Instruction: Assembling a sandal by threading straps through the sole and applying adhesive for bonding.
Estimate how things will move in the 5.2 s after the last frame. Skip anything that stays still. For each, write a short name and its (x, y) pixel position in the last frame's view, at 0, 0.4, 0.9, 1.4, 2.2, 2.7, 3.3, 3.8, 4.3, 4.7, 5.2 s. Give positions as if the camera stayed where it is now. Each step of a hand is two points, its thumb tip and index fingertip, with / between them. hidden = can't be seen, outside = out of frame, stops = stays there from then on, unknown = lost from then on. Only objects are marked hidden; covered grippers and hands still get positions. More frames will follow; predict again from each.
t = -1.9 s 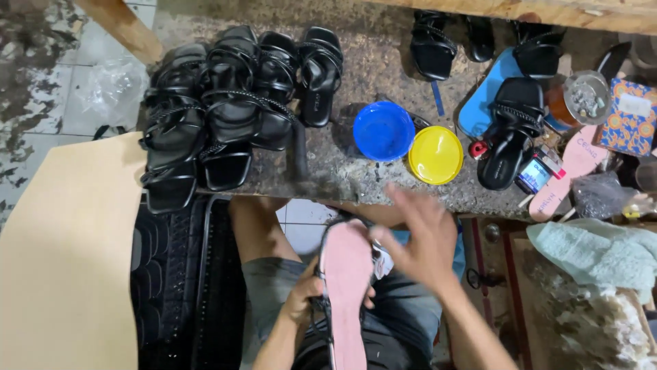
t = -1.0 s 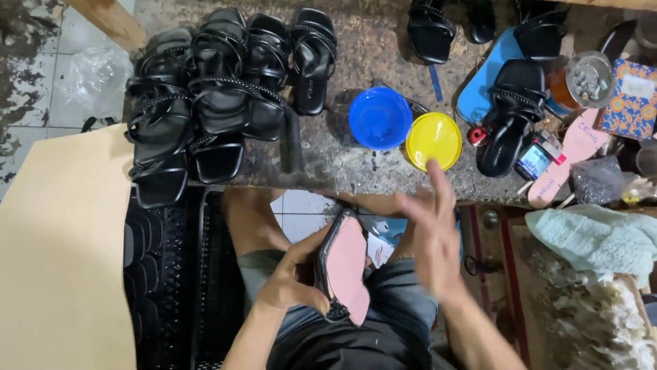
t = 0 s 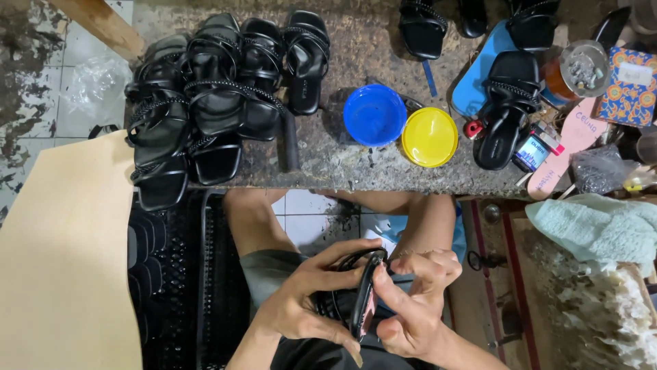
black strappy sandal with pink underside: (362, 293) (364, 291) (373, 302) (372, 304) (366, 312) (362, 307) (357, 309) (329, 293) (341, 302) (352, 314) (351, 316)
left hand: (354, 351)/(363, 273) (351, 345)/(366, 265) (358, 353)/(377, 268) (352, 355)/(372, 268) (348, 353)/(371, 267) (348, 340)/(371, 262) (344, 315)/(375, 245) (310, 261)/(339, 219) (326, 282)/(356, 228) (348, 311)/(370, 244) (348, 307)/(369, 244)
right hand: (392, 326)/(372, 268) (371, 352)/(368, 312) (390, 354)/(377, 298) (383, 358)/(377, 309) (406, 350)/(382, 291) (393, 353)/(382, 286) (370, 348)/(364, 279) (362, 140)/(372, 127) (387, 322)/(362, 273) (388, 332)/(377, 270) (381, 355)/(367, 302)

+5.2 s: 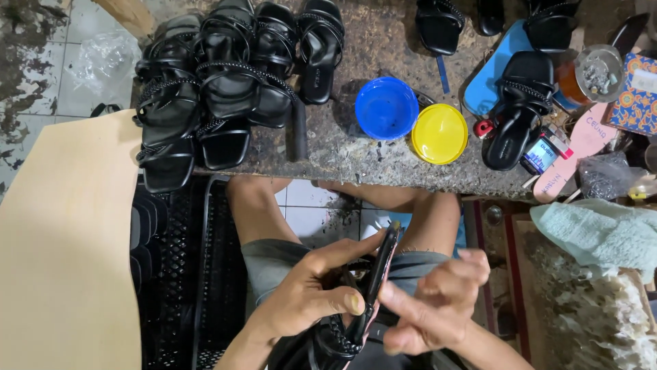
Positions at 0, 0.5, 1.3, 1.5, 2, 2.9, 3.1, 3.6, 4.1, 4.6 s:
black strappy sandal with pink underside: (364, 306) (355, 305) (327, 261) (328, 261) (366, 284) (383, 303) (382, 303) (372, 297) (370, 291) (341, 266)
left hand: (364, 296)/(383, 235) (350, 281)/(367, 238) (304, 256)/(329, 239) (305, 266)/(311, 278) (332, 303)/(364, 273) (347, 321)/(377, 279) (351, 324)/(381, 278) (347, 319)/(376, 269) (346, 308)/(376, 260) (323, 275)/(341, 236)
right hand: (394, 346)/(380, 293) (398, 289)/(412, 249) (377, 132)/(387, 109) (388, 141)/(393, 127) (406, 304)/(386, 258) (419, 346)/(400, 290) (424, 354)/(404, 300) (396, 339)/(388, 295) (388, 338)/(388, 290) (396, 196)/(403, 176)

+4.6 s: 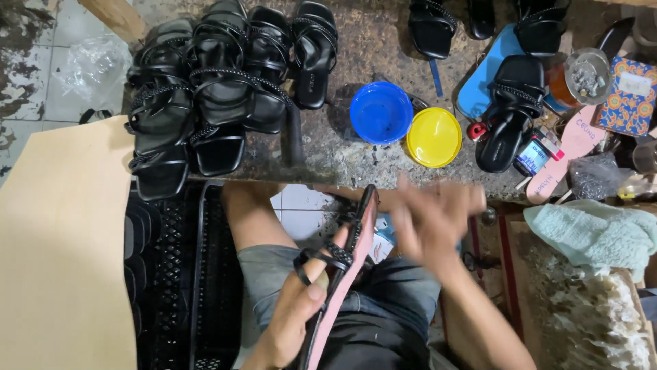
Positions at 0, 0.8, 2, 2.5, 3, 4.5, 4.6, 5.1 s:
black strappy sandal with pink underside: (340, 275) (357, 278) (368, 284) (364, 283) (370, 284) (360, 275) (359, 274) (349, 264)
left hand: (322, 286)/(338, 245) (335, 283)/(365, 235) (347, 291)/(377, 244) (346, 290)/(374, 242) (352, 297)/(378, 246) (343, 276)/(372, 231) (343, 273)/(374, 235) (333, 252)/(363, 224)
right hand: (393, 203)/(399, 183) (391, 321)/(376, 271) (389, 344)/(381, 295) (386, 330)/(376, 287) (391, 357)/(376, 301) (375, 358)/(363, 303) (383, 344)/(369, 289) (375, 315)/(358, 277)

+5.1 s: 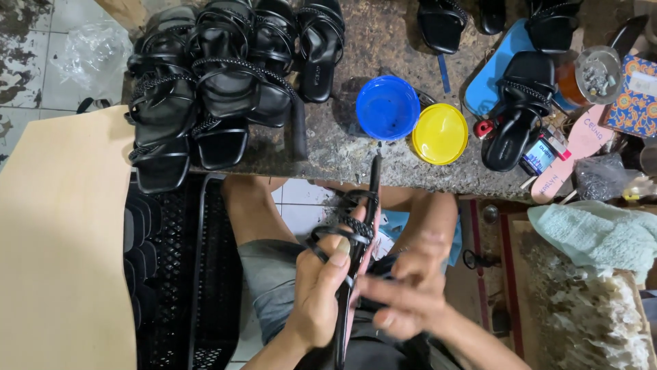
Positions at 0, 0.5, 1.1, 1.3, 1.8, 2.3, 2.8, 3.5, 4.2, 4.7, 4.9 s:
black strappy sandal with pink underside: (358, 262) (336, 253) (364, 263) (364, 266) (364, 265) (363, 263) (352, 232) (338, 212) (366, 238) (372, 238) (372, 240)
left hand: (343, 250)/(372, 221) (310, 242)/(339, 204) (339, 249)/(378, 219) (340, 256)/(376, 215) (340, 258)/(378, 228) (341, 254)/(380, 215) (323, 219)/(355, 205) (300, 208)/(326, 188) (336, 219)/(370, 219) (340, 215)/(371, 201) (342, 216)/(371, 202)
right hand: (384, 314)/(366, 275) (388, 139)/(394, 125) (371, 343)/(353, 293) (370, 345)/(353, 296) outside/(350, 321) outside/(353, 327) (396, 265)/(380, 239) (419, 225)/(387, 202) (358, 350)/(348, 286) outside/(346, 308) outside/(346, 310)

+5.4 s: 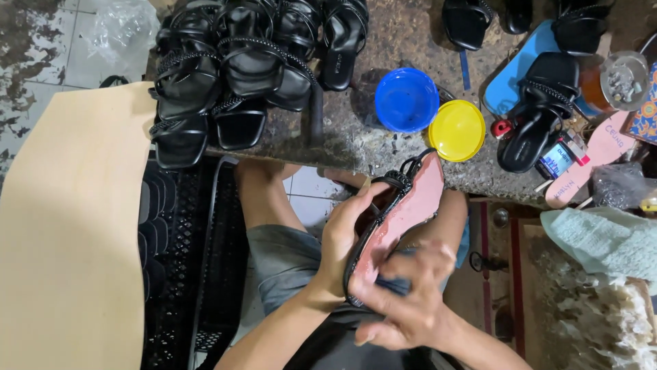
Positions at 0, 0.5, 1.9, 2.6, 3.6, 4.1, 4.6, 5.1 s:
black strappy sandal with pink underside: (391, 224) (390, 224) (324, 202) (375, 237) (383, 259) (382, 267) (376, 272) (371, 275)
left hand: (366, 192)/(399, 190) (367, 198)/(385, 187) (317, 201)/(313, 194) (385, 249)/(366, 189) (396, 263)/(393, 195) (387, 267)/(398, 193) (376, 271)/(396, 194) (377, 270)/(399, 200)
right hand: (366, 338)/(357, 276) (346, 338)/(346, 270) (404, 137)/(419, 102) (408, 268)/(390, 206) (400, 290)/(392, 228) (396, 287)/(391, 223) (402, 280)/(398, 216) (381, 281)/(381, 228)

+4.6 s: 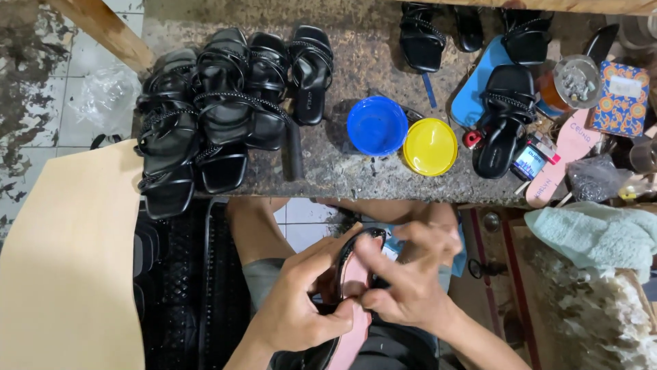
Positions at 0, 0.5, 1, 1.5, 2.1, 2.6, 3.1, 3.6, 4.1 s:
black strappy sandal with pink underside: (349, 303) (346, 306) (320, 294) (309, 281) (345, 295) (356, 297) (357, 297) (357, 295) (329, 282)
left hand: (350, 301)/(359, 226) (351, 300)/(365, 230) (310, 257)/(330, 253) (287, 260)/(292, 280) (312, 286)/(310, 304) (324, 297)/(341, 293) (331, 296)/(353, 280) (332, 293)/(350, 284) (309, 268)/(308, 288)
right hand: (374, 307)/(367, 245) (356, 310)/(351, 259) (381, 226)/(390, 172) (380, 155)/(383, 147) (378, 313)/(368, 265) (381, 344)/(371, 288) (376, 337)/(374, 290) (384, 330)/(374, 286) (381, 160)/(388, 140)

